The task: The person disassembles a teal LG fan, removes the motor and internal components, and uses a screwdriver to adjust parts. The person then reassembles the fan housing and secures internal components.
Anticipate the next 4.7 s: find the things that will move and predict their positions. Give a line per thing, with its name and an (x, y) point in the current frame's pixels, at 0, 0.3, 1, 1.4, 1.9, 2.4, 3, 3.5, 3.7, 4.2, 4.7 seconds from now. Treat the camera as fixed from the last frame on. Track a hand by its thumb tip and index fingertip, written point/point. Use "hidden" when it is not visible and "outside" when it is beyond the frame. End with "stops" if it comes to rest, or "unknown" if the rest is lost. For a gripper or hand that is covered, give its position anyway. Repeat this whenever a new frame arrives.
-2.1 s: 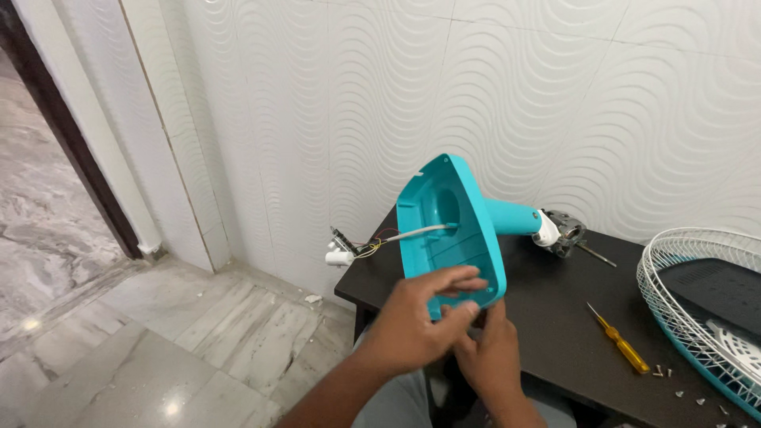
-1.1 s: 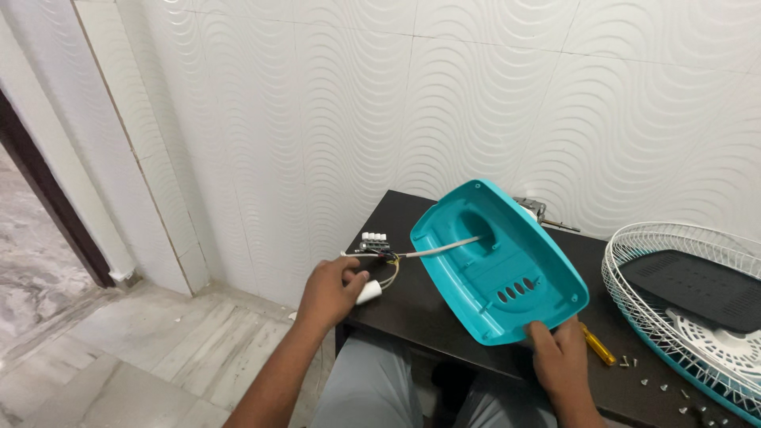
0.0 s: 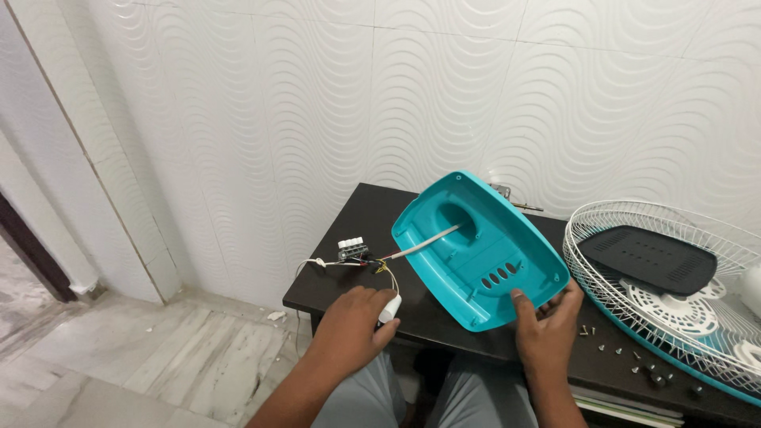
teal fan base housing with motor: (479, 250) (475, 250) (468, 236) (468, 236) (468, 236) (468, 236) (478, 252) (486, 261) (490, 262) (480, 262) (473, 258)
white cylindrical capacitor: (389, 309) (405, 288) (431, 260) (438, 246) (436, 236) (436, 242) (455, 243) (461, 236) (469, 234) (460, 239) (458, 232)
left hand: (395, 322)/(395, 291) (406, 283)/(413, 273) (429, 237)/(425, 267) (424, 239)/(418, 242) (410, 252)/(411, 230) (429, 254)/(436, 225) (448, 252)/(452, 233) (455, 249)/(466, 218) (458, 255)/(486, 230) (456, 261)/(474, 242) (459, 252)/(470, 233)
right hand: (515, 292)/(554, 272) (525, 298)/(574, 282) (428, 273)/(445, 250) (432, 259)/(458, 237) (438, 246)/(462, 241) (440, 256)/(454, 247) (496, 300)/(548, 290) (527, 305)/(567, 277) (530, 303)/(564, 272) (523, 301)/(554, 267) (510, 296)/(530, 266)

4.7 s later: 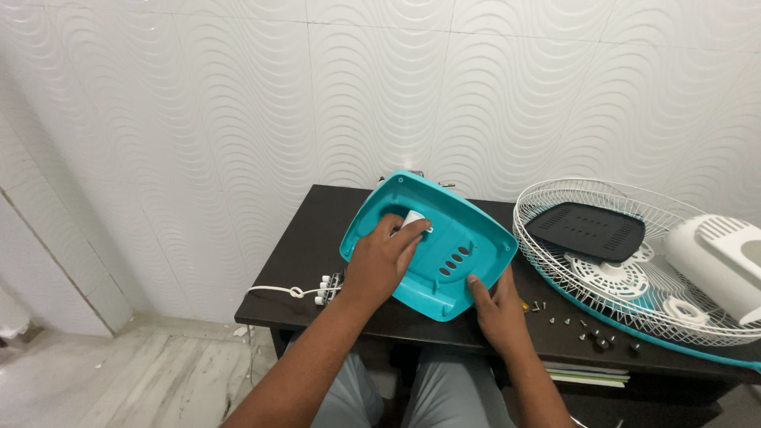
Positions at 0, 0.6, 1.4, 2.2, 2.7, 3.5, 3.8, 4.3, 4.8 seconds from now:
teal fan base housing with motor: (432, 245) (425, 243) (410, 245) (407, 251) (408, 249) (406, 229) stops
white cylindrical capacitor: (414, 221) (408, 223) (390, 226) (388, 232) (391, 232) (386, 234) (387, 233) (388, 233) (387, 240)
small metal screw: hidden hidden hidden hidden (444, 265) (399, 241) stops
left hand: (417, 240)/(426, 221) (414, 243)/(420, 223) (399, 245)/(401, 226) (396, 250)/(399, 230) (398, 252)/(401, 228) (393, 245)/(377, 218) (393, 244)/(377, 217) (395, 243)/(382, 217) (392, 196)/(382, 156)
right hand: (471, 278)/(488, 247) (463, 276)/(476, 253) (633, 349)/(640, 343) (569, 323)/(573, 320) (448, 268)/(453, 267) (401, 246)/(403, 240) stops

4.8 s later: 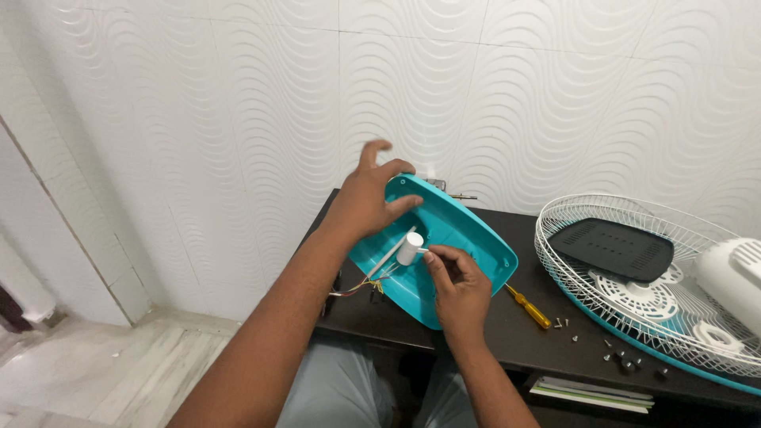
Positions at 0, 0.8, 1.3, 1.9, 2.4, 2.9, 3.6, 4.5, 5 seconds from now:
teal fan base housing with motor: (433, 243) (444, 259) (445, 261) (447, 262) (446, 264) (445, 260) stops
white cylindrical capacitor: (409, 248) (415, 265) (415, 266) (418, 264) (418, 264) (416, 262) (415, 259) stops
small metal screw: (426, 251) (432, 270) (433, 269) (435, 267) (435, 266) (434, 262) stops
left hand: (417, 206)/(409, 166) (405, 246)/(389, 220) (410, 248)/(394, 224) (424, 278)/(392, 226) (422, 273)/(393, 227) (422, 274)/(391, 224) (421, 275)/(388, 224) stops
right hand: (427, 255)/(429, 250) (433, 275)/(436, 270) (436, 271)/(439, 269) (434, 271)/(439, 265) (436, 271)/(433, 256) (435, 266)/(434, 252) (434, 266)/(436, 252) (434, 261)/(435, 249) (545, 274)/(545, 268)

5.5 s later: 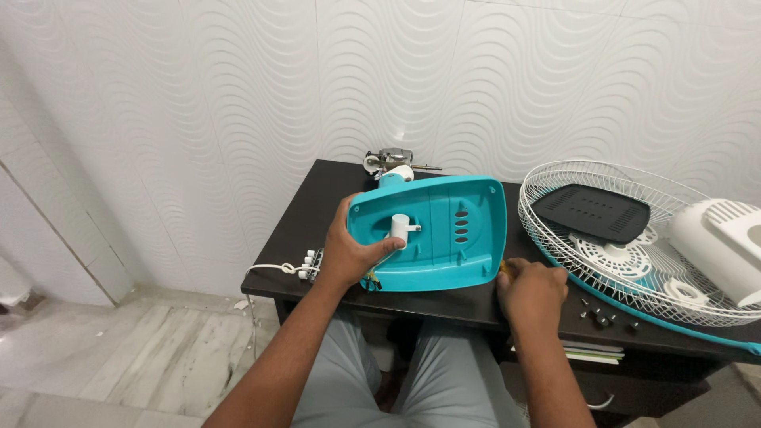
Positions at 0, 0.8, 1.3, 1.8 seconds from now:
yellow-handled screwdriver: (504, 269) (441, 267) (440, 263) (437, 262)
right hand: (502, 279)/(511, 264) (434, 273)/(447, 259) (436, 269)/(445, 255) (431, 266)/(445, 255)

